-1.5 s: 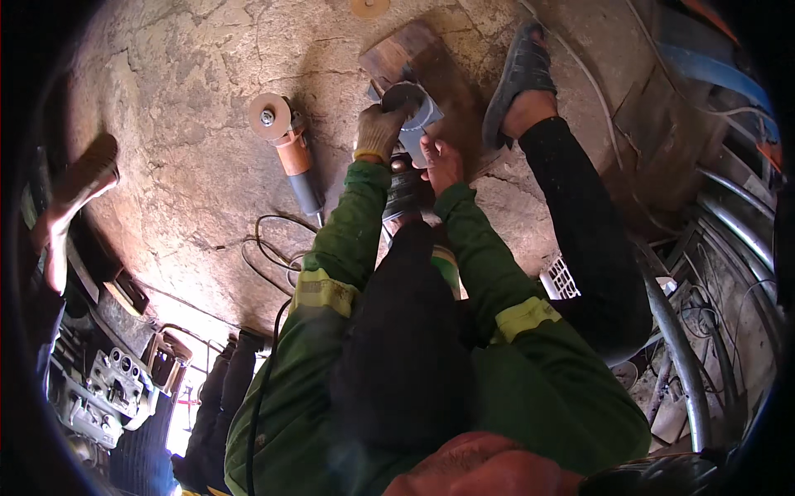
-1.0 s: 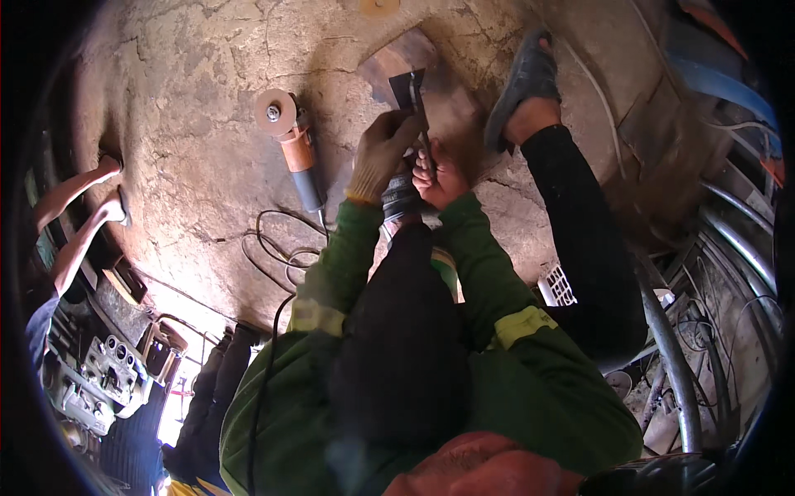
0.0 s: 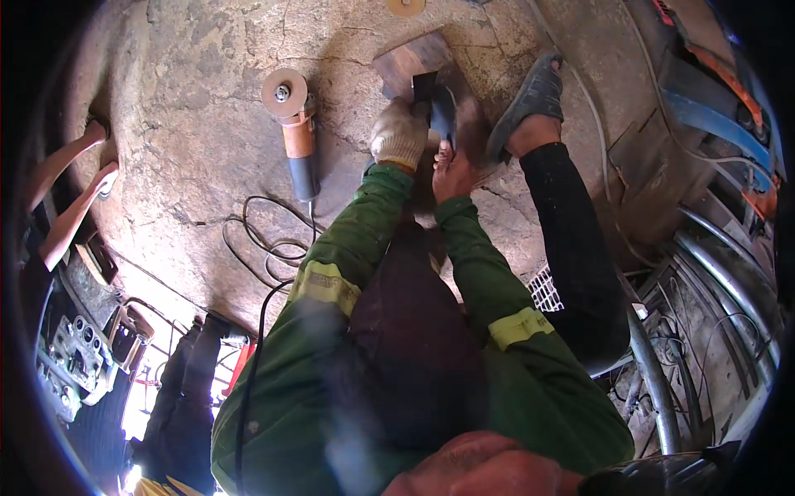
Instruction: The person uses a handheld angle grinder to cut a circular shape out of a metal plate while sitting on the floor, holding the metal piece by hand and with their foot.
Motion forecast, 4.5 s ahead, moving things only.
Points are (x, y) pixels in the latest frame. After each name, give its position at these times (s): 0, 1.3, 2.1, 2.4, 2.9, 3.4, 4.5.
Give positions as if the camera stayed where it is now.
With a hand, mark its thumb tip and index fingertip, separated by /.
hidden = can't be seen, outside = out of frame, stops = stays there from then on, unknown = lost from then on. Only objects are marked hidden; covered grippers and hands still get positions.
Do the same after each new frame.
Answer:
left hand: (419, 105)/(401, 112) (416, 119)/(401, 123) (406, 123)/(400, 118) (424, 122)/(414, 126) (407, 117)/(402, 121) (404, 119)/(402, 116) (408, 114)/(410, 123)

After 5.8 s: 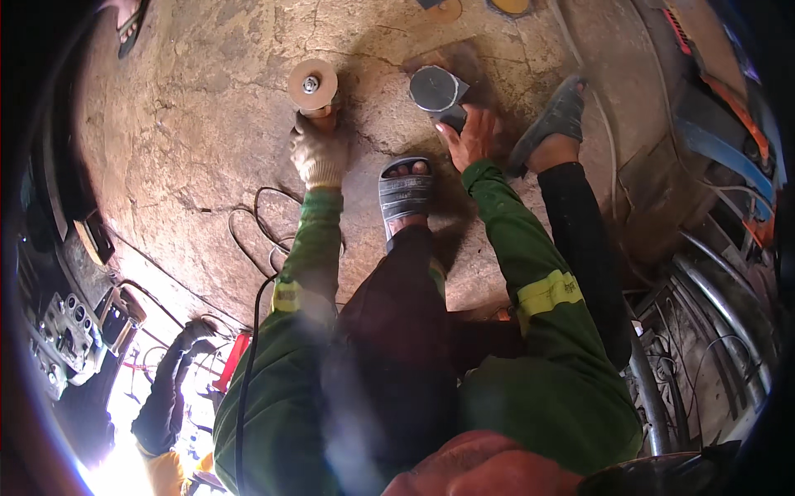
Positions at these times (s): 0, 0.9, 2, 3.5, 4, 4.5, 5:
orange angle grinder: (320, 124) (327, 129) (317, 127) (385, 144) (369, 156) (369, 162) (351, 155)
metal plate with round end: (441, 98) (448, 82) (440, 92) stops
left hand: (347, 125)/(296, 114) (349, 126)/(298, 111) (341, 129)/(312, 125) (393, 149)/(365, 146) (389, 177)/(355, 154) (393, 181)/(353, 140) (381, 177)/(348, 154)
right hand: (441, 127)/(464, 104) (477, 92)/(473, 76) (430, 147)/(440, 132) (384, 141)/(383, 131) (393, 140)/(368, 134) (383, 146)/(370, 139) (446, 126)/(469, 100)

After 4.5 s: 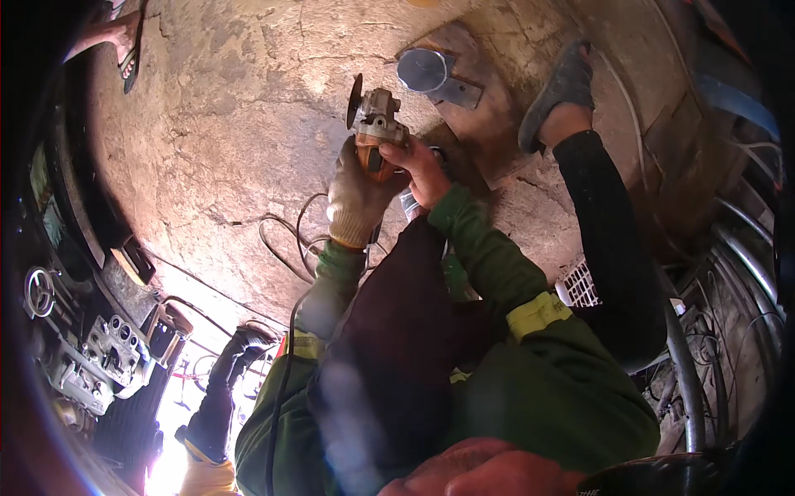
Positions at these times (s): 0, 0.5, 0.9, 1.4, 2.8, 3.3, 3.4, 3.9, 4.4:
orange angle grinder: (378, 159) (360, 154) (372, 156) (381, 143) (387, 128) (387, 127) (388, 127) (388, 123) (388, 120)
metal plate with round end: (435, 78) (434, 79) (430, 80) (415, 79) (419, 77) stops
left hand: (404, 175)/(358, 140) (391, 172)/(357, 154) (392, 180)/(356, 152) (402, 168)/(364, 144) (407, 153)/(371, 130) (407, 153)/(371, 129) (407, 152)/(371, 129) (410, 150)/(372, 124) (410, 147)/(373, 121)
right hand: (386, 142)/(375, 136) (454, 111)/(471, 81) (454, 115)/(464, 89) (448, 111)/(451, 85) stops

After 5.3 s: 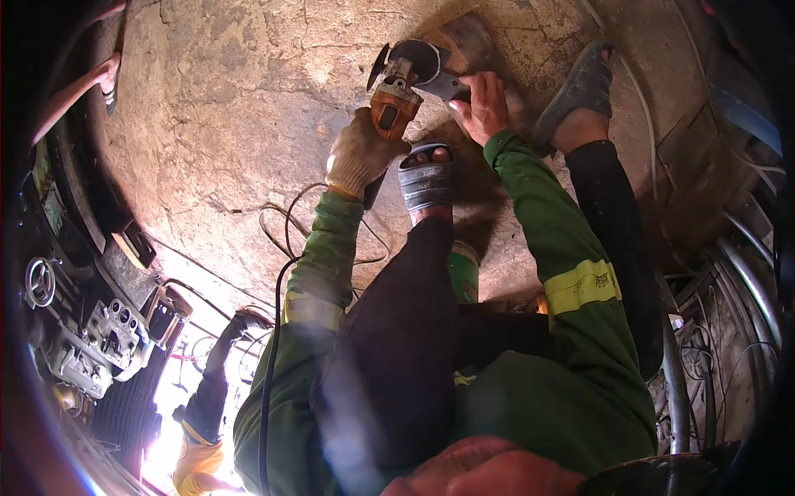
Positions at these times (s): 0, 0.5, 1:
orange angle grinder: (389, 118) (370, 153) (376, 165)
metal plate with round end: (427, 69) (425, 69) (447, 66)
left hand: (407, 149)/(372, 122) (392, 180)/(354, 157) (393, 193)/(360, 167)
right hand: (456, 104)/(464, 80) (455, 104)/(465, 80) (457, 108)/(478, 86)

